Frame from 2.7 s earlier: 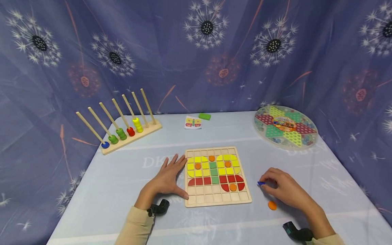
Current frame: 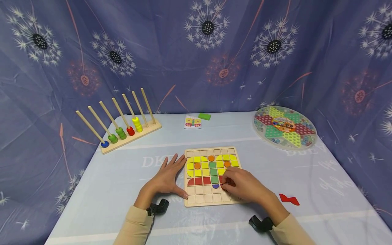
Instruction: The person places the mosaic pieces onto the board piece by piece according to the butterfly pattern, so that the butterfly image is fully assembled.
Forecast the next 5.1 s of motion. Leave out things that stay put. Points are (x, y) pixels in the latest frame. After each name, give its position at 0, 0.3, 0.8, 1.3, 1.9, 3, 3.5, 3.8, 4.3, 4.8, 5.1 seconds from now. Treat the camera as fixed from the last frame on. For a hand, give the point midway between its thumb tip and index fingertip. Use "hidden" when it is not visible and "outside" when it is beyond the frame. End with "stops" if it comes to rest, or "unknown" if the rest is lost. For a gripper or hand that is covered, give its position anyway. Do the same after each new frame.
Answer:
red quarter-circle mosaic piece: (284, 198) (284, 198) (284, 198) (283, 197) (276, 192) (273, 187) (273, 188) (272, 188) (268, 187) (246, 183) (232, 185)
right hand: (224, 188) (238, 186) (272, 190) (285, 198) (275, 195) (272, 190) (274, 191) (270, 190) (266, 191) (244, 187) (230, 188)

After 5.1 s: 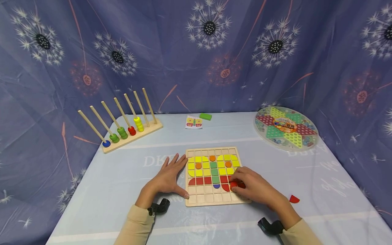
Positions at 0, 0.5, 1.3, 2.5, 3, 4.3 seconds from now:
red quarter-circle mosaic piece: (233, 185) (215, 187) (208, 189) stops
orange round mosaic piece: (272, 206) (272, 206) (272, 206) hidden (272, 205) (236, 182)
right hand: (232, 188) (213, 189) (206, 191) (241, 194) (271, 209) (233, 185)

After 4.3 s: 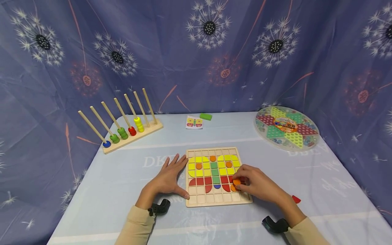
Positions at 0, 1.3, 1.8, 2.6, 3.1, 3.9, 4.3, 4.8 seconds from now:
orange round mosaic piece: (236, 182) (200, 189) stops
red quarter-circle mosaic piece: (296, 199) (296, 199) (296, 199) (296, 199) (296, 199) (289, 187) (284, 184) (281, 182)
right hand: (234, 185) (196, 193) (198, 192) (237, 178) (278, 178) (292, 189) (287, 187) (284, 186)

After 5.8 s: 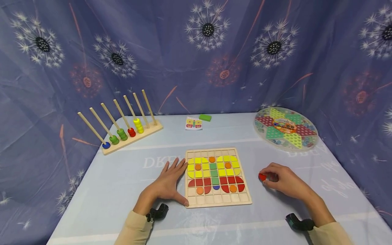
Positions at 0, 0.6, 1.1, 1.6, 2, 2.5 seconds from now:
orange round mosaic piece: (200, 191) (201, 187) (202, 184) (203, 181) stops
red quarter-circle mosaic piece: (262, 177) (242, 175) (215, 174) (199, 177) stops
wooden grid mosaic board: (216, 176) (218, 174) (219, 171) (220, 167) stops
right hand: (263, 180) (243, 179) (214, 177) (197, 180) stops

